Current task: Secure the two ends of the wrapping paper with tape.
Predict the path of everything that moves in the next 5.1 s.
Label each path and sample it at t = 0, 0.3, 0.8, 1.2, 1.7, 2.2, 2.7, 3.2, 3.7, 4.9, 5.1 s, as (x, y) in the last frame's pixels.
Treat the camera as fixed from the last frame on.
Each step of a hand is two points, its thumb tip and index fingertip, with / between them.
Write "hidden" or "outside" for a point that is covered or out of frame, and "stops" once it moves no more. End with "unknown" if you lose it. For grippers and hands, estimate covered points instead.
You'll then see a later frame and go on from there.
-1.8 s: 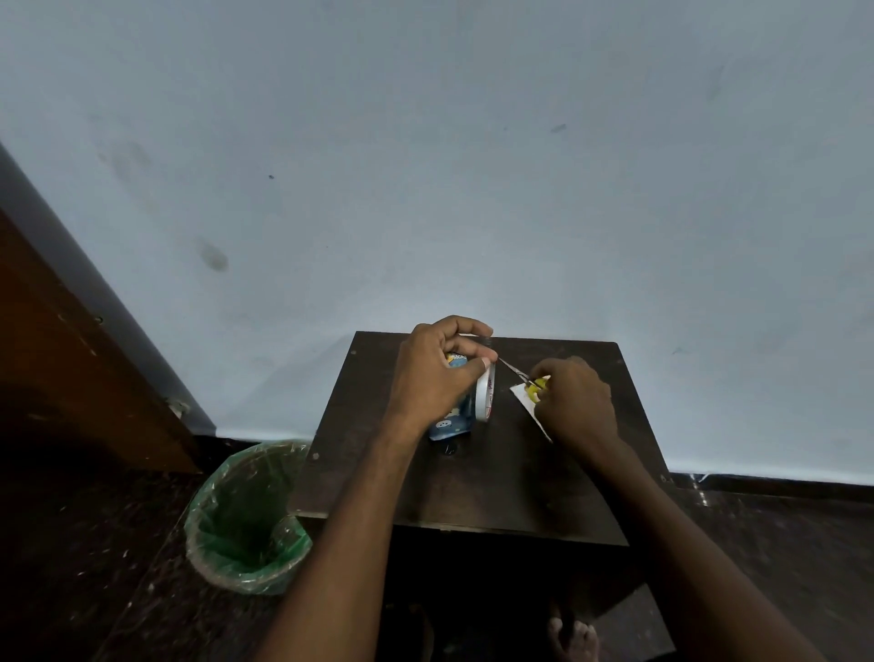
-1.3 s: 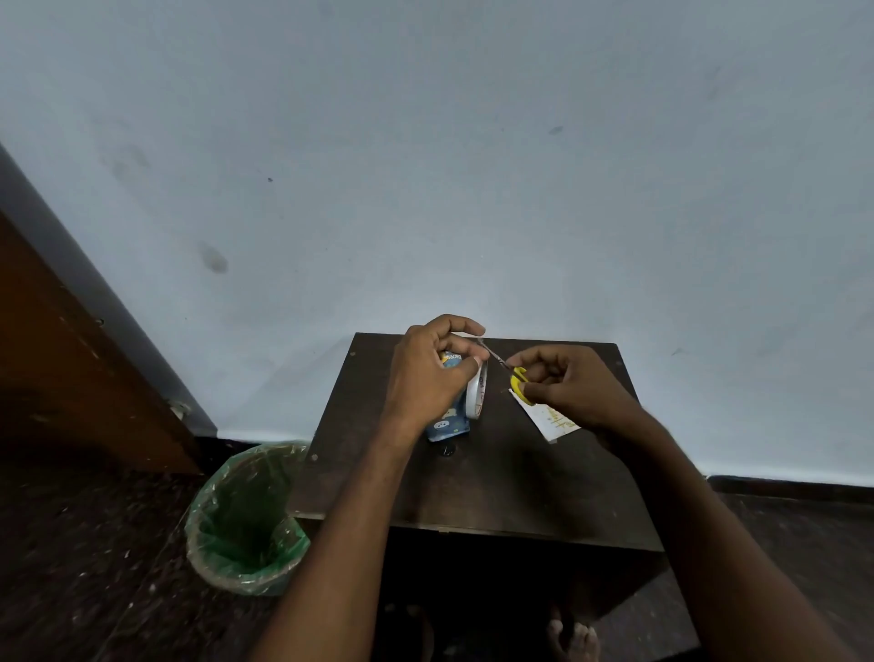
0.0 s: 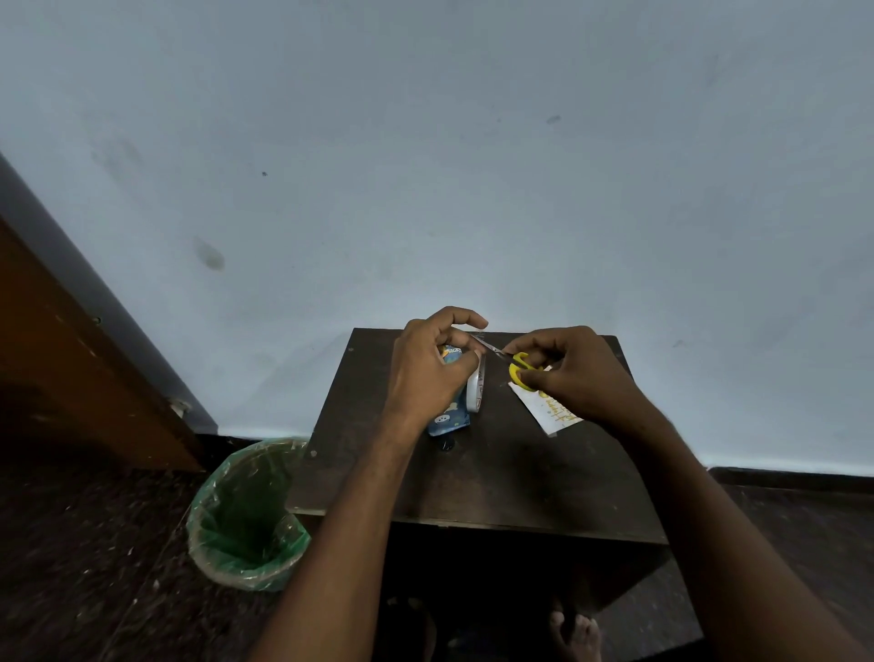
roll of clear tape: (475, 382) (474, 384) (476, 386) (487, 396) (489, 374) (527, 414) (515, 422) stops
yellow-handled scissors: (512, 360) (511, 363) (505, 409) stops
small piece of clear tape: (479, 332) (474, 321) (484, 327) (491, 332) (488, 333) (485, 334) (481, 336) (461, 336) (456, 348) stops
left hand: (473, 349)/(480, 324) (472, 351)/(476, 312) (475, 348)/(474, 308) (490, 362)/(489, 321) (489, 344)/(467, 300) (474, 352)/(469, 315) (460, 359)/(477, 328) (434, 317)/(451, 311) (445, 337)/(445, 333) (442, 346)/(442, 351) (440, 345)/(442, 351)
right hand: (517, 374)/(507, 355) (514, 378)/(504, 355) (508, 405)/(516, 402) (497, 368)/(482, 348) (512, 354)/(496, 346) (524, 391)/(499, 385) (495, 342)/(481, 350) (475, 353)/(474, 365) (464, 358)/(463, 369) (470, 341)/(466, 366) (473, 359)/(474, 362)

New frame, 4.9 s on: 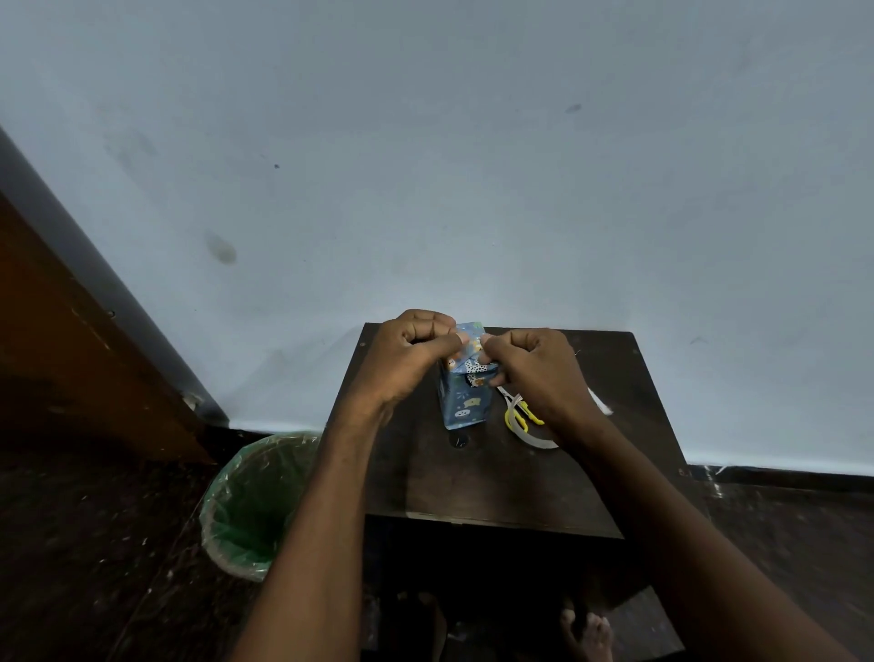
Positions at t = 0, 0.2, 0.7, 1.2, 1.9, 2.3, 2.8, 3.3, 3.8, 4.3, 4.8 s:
blue gift-wrapped box: (466, 381) (467, 380) (464, 381) (465, 381) (475, 368) (483, 361) (454, 383) stops
left hand: (457, 342)/(458, 347) (456, 341)/(457, 347) (463, 349)/(457, 352) (464, 357)/(456, 352) (447, 365)/(456, 342) (450, 325)/(469, 323) (427, 315)/(450, 337) (450, 345)/(457, 334) (443, 355)/(450, 336) (435, 375)/(441, 339) (436, 345)/(443, 345)
right hand: (487, 337)/(483, 362) (489, 355)/(491, 358) (486, 355)/(479, 357) (470, 362)/(480, 362) (468, 372)/(483, 326) (512, 337)/(508, 349) (491, 340)/(490, 383) (476, 357)/(470, 338) (469, 354)/(471, 327) (471, 352)/(468, 338) (468, 360)/(463, 348)

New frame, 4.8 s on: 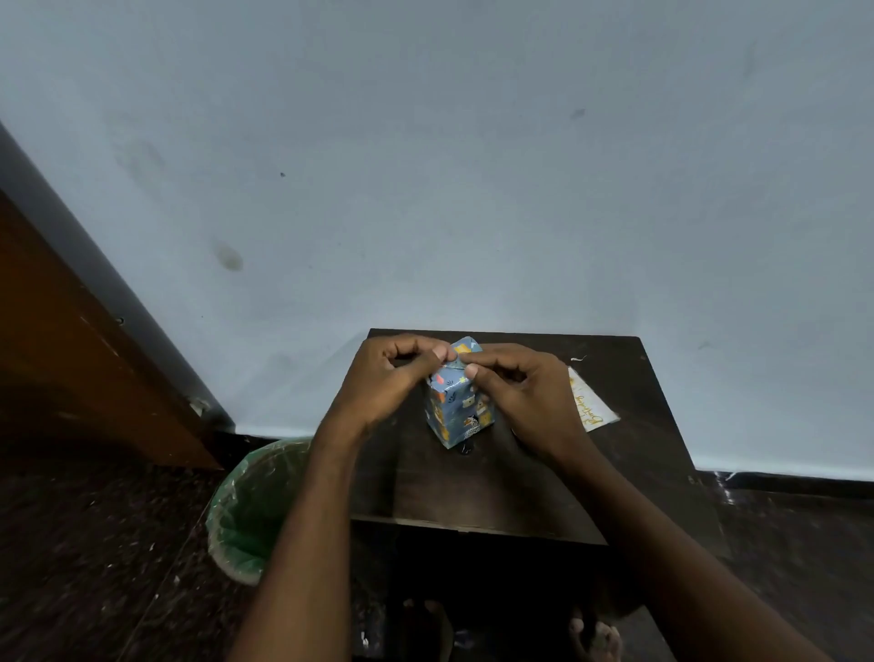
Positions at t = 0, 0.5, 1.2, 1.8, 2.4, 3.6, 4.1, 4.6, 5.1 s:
blue gift-wrapped box: (459, 396) (464, 402) (473, 411) stops
roll of clear tape: (543, 429) (543, 429) (553, 393) (543, 352) (512, 378) (524, 400) (522, 403) (519, 403) (510, 409)
left hand: (441, 351)/(449, 352) (463, 348)/(470, 342) (473, 363)/(504, 358) (492, 327)/(500, 345) (484, 338)/(489, 345) (498, 335)/(499, 341) (500, 343)/(499, 335) (504, 360)/(504, 337) (502, 367)/(505, 346)
right hand: (474, 367)/(469, 354) (530, 370)/(528, 376) (533, 397)/(554, 411) (510, 373)/(524, 386) (503, 356)/(514, 329) (508, 352)/(504, 356) (500, 369)/(504, 361) (540, 382)/(525, 380) (527, 415)/(534, 408)

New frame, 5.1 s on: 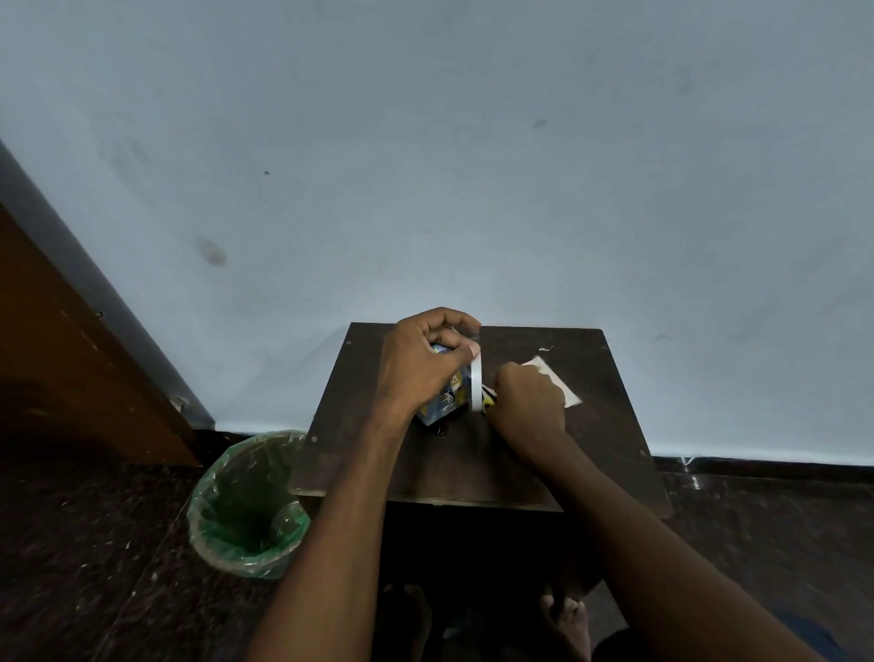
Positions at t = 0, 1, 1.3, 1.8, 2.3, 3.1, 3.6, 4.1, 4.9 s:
roll of clear tape: (477, 381) (475, 383) (473, 383) (476, 383) (475, 382) (473, 389) (474, 397) (478, 380) (505, 420)
yellow-handled scissors: (490, 400) (529, 355) (519, 364) (508, 363) (507, 362) (499, 416) stops
small piece of clear tape: hidden hidden hidden hidden (476, 329) (470, 321) hidden hidden (438, 314)
left hand: (473, 350)/(475, 331) (471, 357)/(473, 334) (472, 357)/(474, 334) (472, 358)/(475, 333) (468, 354)/(476, 320) (472, 358)/(471, 315) (474, 353)/(462, 312) (462, 345)/(454, 307) (451, 367)/(438, 312)
right hand: (497, 397)/(504, 390) (540, 373)/(527, 352) (525, 386)/(516, 358) (512, 380)/(500, 355) (514, 375)/(501, 356) (513, 406)/(508, 406) (487, 367)/(475, 364) (501, 363)/(492, 366) (454, 356)/(450, 322)

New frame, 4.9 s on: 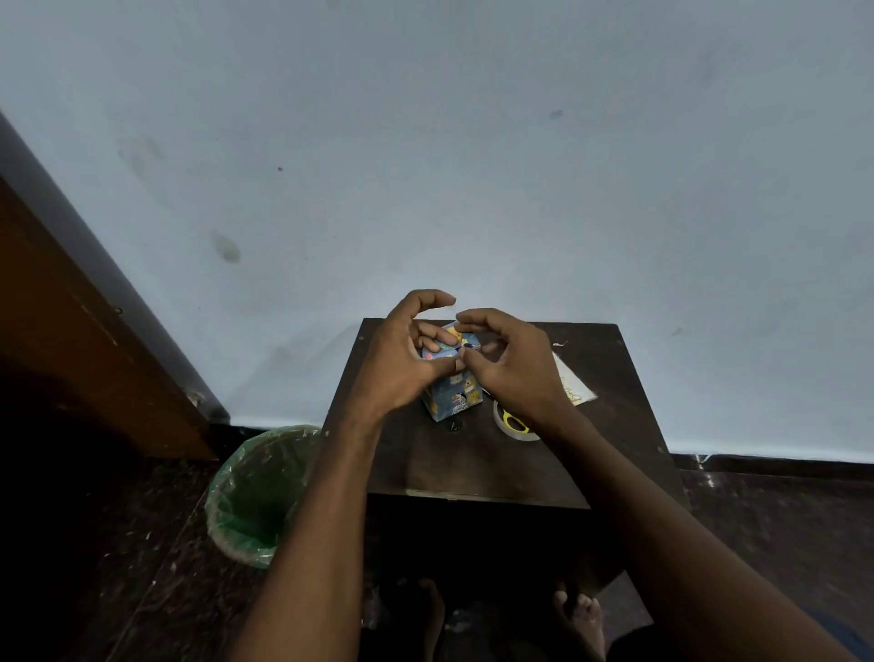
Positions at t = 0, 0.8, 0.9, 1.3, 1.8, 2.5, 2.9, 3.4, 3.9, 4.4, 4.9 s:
small piece of clear tape: (452, 308) (455, 324) (454, 323) (452, 320) (451, 313) (457, 322) (459, 330) (458, 333) (456, 338) (458, 340) hidden
left hand: (465, 362)/(452, 306) (455, 361)/(457, 322) (454, 360)/(457, 322) (450, 354)/(456, 321) (449, 362)/(457, 319) (451, 361)/(457, 331) (448, 362)/(458, 334) (450, 363)/(459, 336) (448, 335)/(456, 336) (449, 332)/(455, 340) (453, 336)/(448, 314)
right hand: (468, 350)/(464, 316) (467, 342)/(462, 332) (470, 342)/(463, 338) (470, 343)/(470, 331) (466, 347)/(473, 318) (480, 341)/(484, 312) (472, 339)/(466, 319) (476, 338)/(469, 332) (474, 345)/(469, 342) (474, 352)/(468, 347) (476, 357)/(469, 354)

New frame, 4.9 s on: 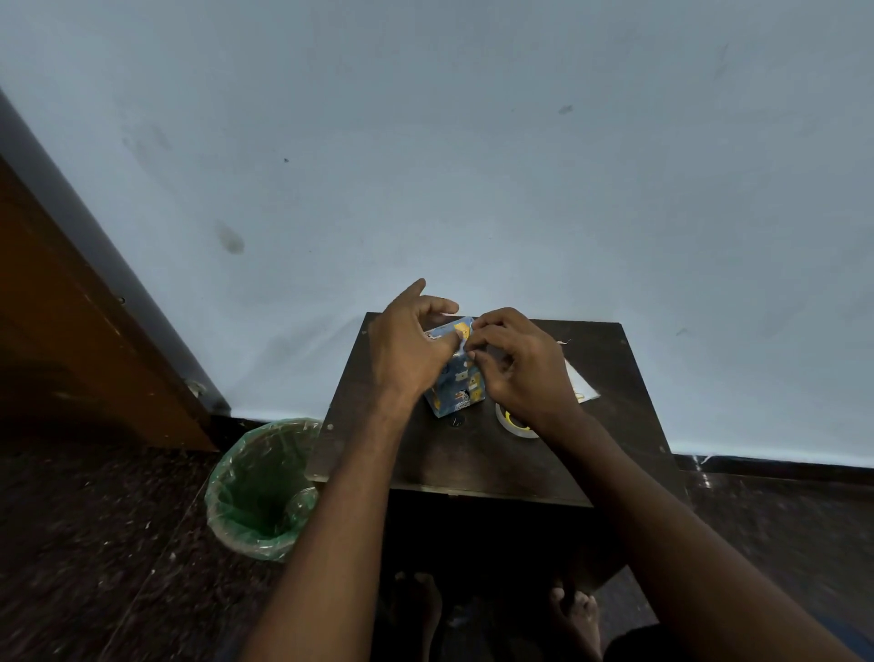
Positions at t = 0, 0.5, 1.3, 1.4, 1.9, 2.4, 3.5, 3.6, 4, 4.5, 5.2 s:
roll of clear tape: (522, 412) (522, 412) (522, 412) (522, 412) (522, 413) (516, 372) (511, 322) (506, 329) (506, 355) (517, 363) (507, 368)
left hand: (457, 332)/(452, 310) (457, 329)/(451, 322) (446, 326)/(452, 319) (451, 326)/(455, 319) (455, 338)/(488, 320) (464, 336)/(493, 319) (484, 317)/(485, 313) (481, 318)/(483, 315) (484, 319)/(486, 319) (500, 327)/(500, 316) (487, 324)/(491, 321)
right hand: (480, 354)/(473, 350) (478, 366)/(466, 360) (479, 352)/(470, 336) (478, 355)/(463, 337) (515, 391)/(512, 398) (514, 378)/(519, 384) (497, 357)/(503, 351) (485, 349)/(502, 346) (500, 331)/(500, 326) (508, 325)/(507, 334) (499, 336)/(495, 341)

